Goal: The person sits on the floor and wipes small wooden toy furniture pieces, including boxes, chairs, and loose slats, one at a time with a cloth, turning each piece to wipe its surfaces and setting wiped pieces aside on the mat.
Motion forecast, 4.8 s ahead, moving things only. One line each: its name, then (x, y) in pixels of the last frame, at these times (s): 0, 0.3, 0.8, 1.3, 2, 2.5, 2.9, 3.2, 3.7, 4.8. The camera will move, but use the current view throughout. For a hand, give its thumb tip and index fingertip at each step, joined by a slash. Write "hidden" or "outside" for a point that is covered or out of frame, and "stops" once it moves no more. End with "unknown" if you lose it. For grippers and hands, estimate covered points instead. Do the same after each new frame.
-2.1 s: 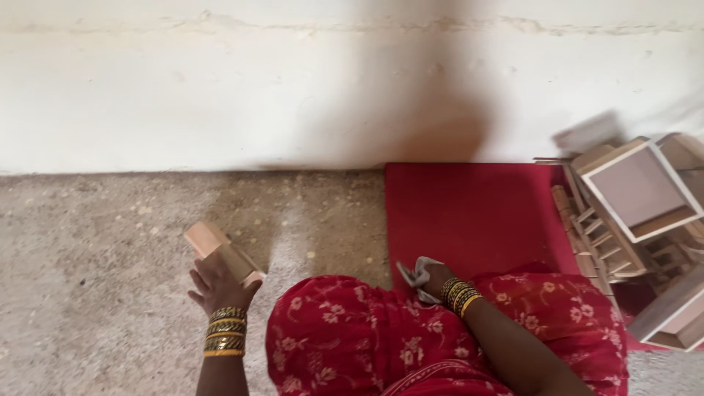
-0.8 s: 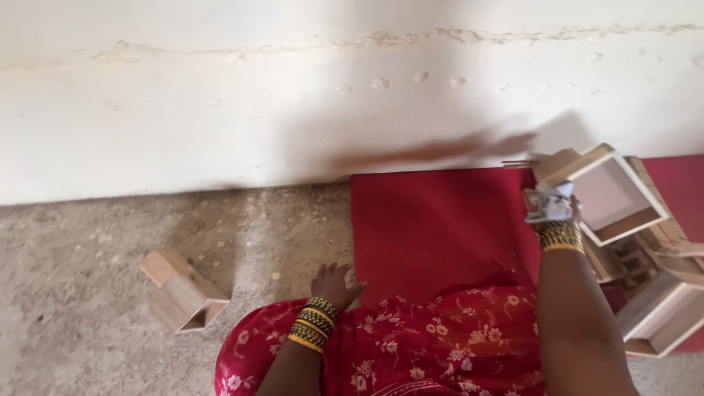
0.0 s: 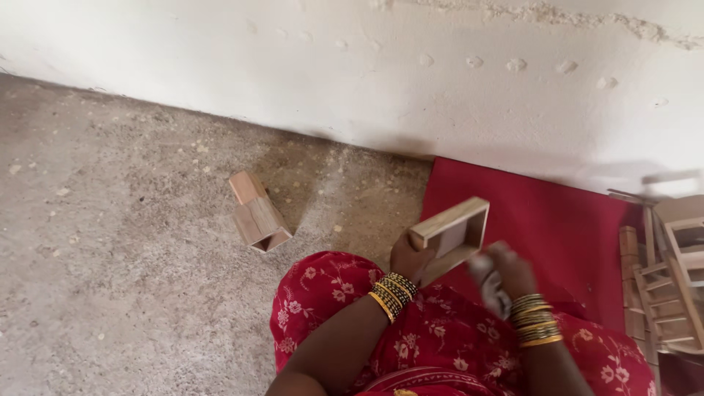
grey wiping cloth: (489, 284) (460, 234) (445, 240) (494, 256) (477, 268) (419, 224) (438, 248) (425, 212) (467, 269) (531, 278)
shallow wooden tray box: (451, 236) (451, 262) (462, 252) (465, 269) (437, 245) (438, 255) (428, 255) (432, 254) (429, 241) (301, 198)
left hand: (435, 252)/(424, 233) (455, 273)/(447, 250) (452, 274)/(443, 248) (447, 277)/(455, 257) (403, 231)/(404, 212) (398, 232)/(408, 240) (396, 230)/(406, 243) (407, 232)/(411, 243) (419, 222)/(413, 228) (325, 218)/(314, 219)
right hand: (491, 249)/(485, 258) (471, 230)/(472, 230) (439, 252)/(438, 229) (493, 246)/(497, 236) (473, 261)/(470, 253) (417, 239)/(429, 215) (424, 258)/(432, 245) (428, 221)/(429, 213) (487, 242)/(477, 255) (570, 248)/(568, 253)

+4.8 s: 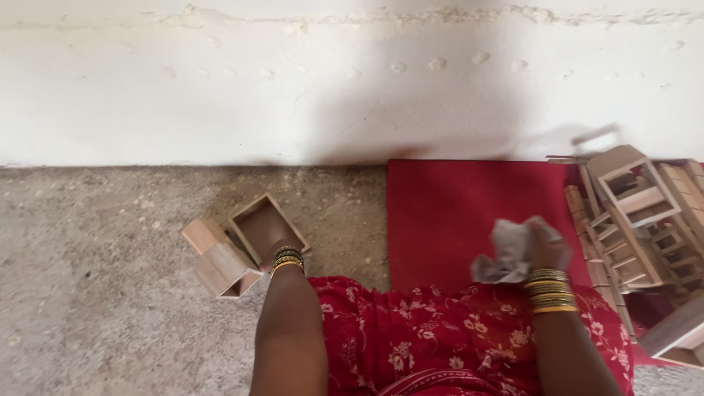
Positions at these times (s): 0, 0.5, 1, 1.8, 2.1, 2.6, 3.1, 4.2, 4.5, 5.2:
grey wiping cloth: (505, 253) (658, 297) (660, 287) (457, 287) (467, 265) (432, 243) (420, 224) (423, 237) (420, 240) (435, 259)
shallow wooden tray box: (679, 333) hidden hidden (414, 240) (409, 246) (393, 249) (407, 258) (403, 268) (402, 254) (403, 250)
left hand: (298, 243)/(287, 247) (310, 232)/(296, 235) (341, 217)/(332, 217) (387, 222)/(395, 225) (380, 225)/(391, 229) (367, 230)/(375, 238) (391, 239)/(396, 244) (385, 240)/(401, 243) (376, 237)/(390, 243) (376, 232)/(390, 238)
right hand: (532, 216)/(531, 221) (699, 287)/(702, 292) (688, 253)/(682, 244) (453, 266)/(452, 269) (482, 228)/(474, 225) (414, 227)/(419, 225) (423, 215)/(419, 235) (408, 259)/(399, 238) (423, 252)/(422, 250) (426, 268)/(425, 265)

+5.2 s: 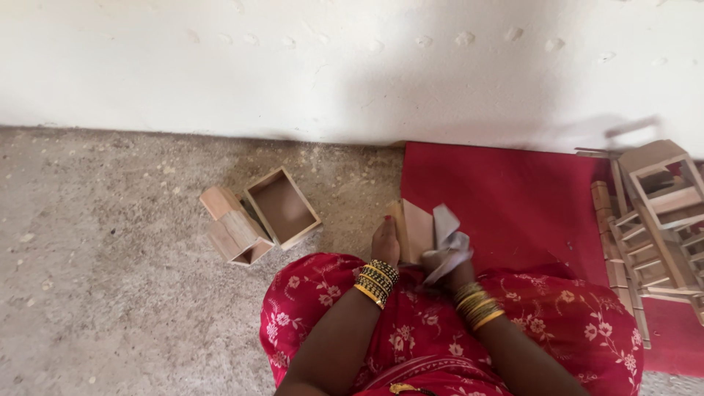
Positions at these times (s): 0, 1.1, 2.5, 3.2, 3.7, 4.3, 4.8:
grey wiping cloth: (447, 244) (461, 235) (448, 234) (442, 245) (472, 232) (461, 236) (441, 250)
shallow wooden tray box: (414, 232) (457, 237) (422, 244) (428, 245) (316, 184) (280, 205) (280, 205)
left hand: (388, 212)/(402, 220) (414, 229)/(416, 240) (412, 233)/(393, 202) (417, 228)/(399, 204) (311, 207)/(285, 208) (348, 185)/(317, 184) (422, 234)/(426, 235)
right hand: (436, 252)/(435, 249) (509, 219)/(476, 223) (428, 245)/(426, 224) (433, 255)/(427, 235) (502, 225)/(496, 221) (484, 224)/(477, 217) (457, 237)/(448, 230)

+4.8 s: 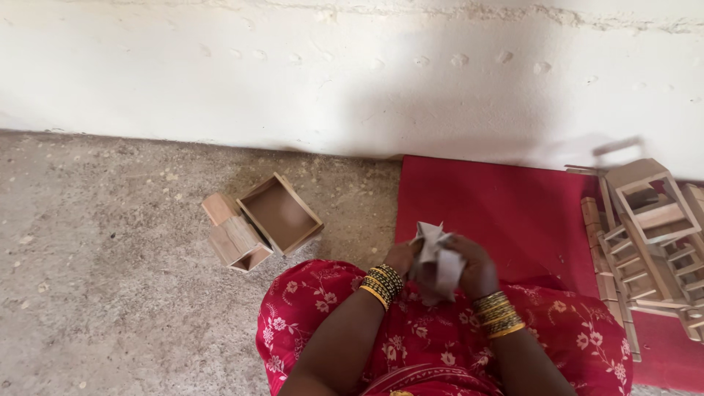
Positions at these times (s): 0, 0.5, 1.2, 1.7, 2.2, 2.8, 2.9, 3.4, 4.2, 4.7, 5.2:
grey wiping cloth: (437, 262) (448, 258) (626, 197) (623, 212) (594, 237) (550, 228) (572, 224) (521, 249) (418, 245) (427, 249) (449, 241)
wooden toy tractor with canopy: (647, 200) (647, 200) (654, 196) (656, 201) (577, 212) (515, 218) (527, 216) (471, 239) (478, 249) (484, 245) (454, 229)
wooden toy cart with long shafts: (638, 262) (638, 262) (638, 262) (638, 262) (628, 269) (564, 255) stops
left hand: (418, 246)/(422, 247) (442, 250)/(448, 263) (408, 240)/(410, 238) (410, 239)/(411, 239) (411, 243)/(413, 241) (411, 244)/(410, 241) (412, 244)/(411, 241) (428, 274)/(420, 234) (431, 264)/(426, 247) (434, 266)/(420, 245) (433, 254)/(411, 246)
right hand: (452, 248)/(443, 242) (446, 264)/(450, 246) (617, 184)/(661, 187) (637, 181)/(654, 190) (606, 224)/(601, 224) (561, 213)/(555, 214) (577, 213)/(570, 215) (532, 216)/(520, 215) (421, 257)/(420, 236) (429, 256)/(426, 236) (446, 254)/(443, 246)

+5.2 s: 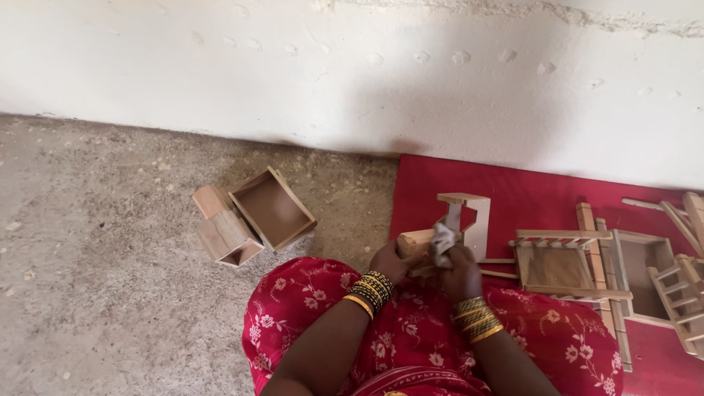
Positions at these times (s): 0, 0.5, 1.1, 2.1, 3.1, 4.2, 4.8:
grey wiping cloth: (443, 242) (472, 240) (476, 256) (527, 243) (441, 235) (477, 264) (488, 264)
wooden toy tractor with canopy: (448, 231) (444, 231) (448, 236) (474, 258) (460, 263) (291, 148) (266, 169)
left hand: (426, 255)/(405, 245) (425, 256)/(402, 236) (427, 266)/(401, 240) (422, 277)/(429, 247) (426, 275)/(439, 255) (289, 174)/(271, 184) (290, 202)/(252, 208)
right hand: (439, 255)/(437, 247) (480, 231)/(485, 229) (470, 262)/(483, 250) (527, 242)/(539, 231) (443, 244)/(439, 243) (481, 266)/(480, 258) (492, 264)/(492, 258)

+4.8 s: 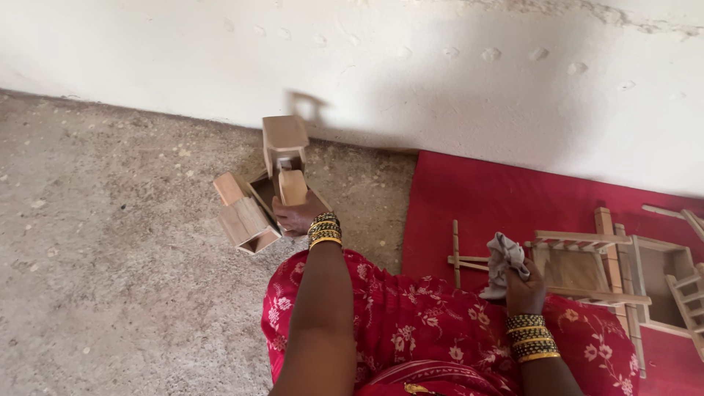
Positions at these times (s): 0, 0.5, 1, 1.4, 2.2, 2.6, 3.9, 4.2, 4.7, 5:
grey wiping cloth: (504, 264) (513, 263) (506, 264) (502, 265) (508, 269) (472, 258) (627, 249) (603, 257) (528, 206) (442, 235)
wooden toy tractor with canopy: (287, 160) (293, 157) (286, 153) (332, 145) (310, 167) (312, 171) (315, 186) stops
wooden toy cart with long shafts: (572, 268) (572, 268) (572, 268) (572, 268) (572, 268) (572, 268) (458, 222) (452, 221) (448, 223) (439, 217)
left hand: (308, 194)/(271, 198) (325, 190)/(277, 179) (310, 190)/(276, 177) (346, 173)/(333, 173) (326, 199)/(314, 186) (328, 204)/(314, 192) (398, 203)/(411, 214) (414, 209)/(418, 216) (421, 219)/(419, 221) (411, 216)/(411, 218)
right hand: (508, 265)/(508, 259) (516, 264)/(519, 254) (508, 266)/(511, 257) (505, 265)/(507, 258) (512, 266)/(516, 256) (467, 255)/(466, 257) (663, 228)/(647, 225) (631, 222)/(614, 218) (519, 213)/(522, 206) (440, 252)/(435, 242)

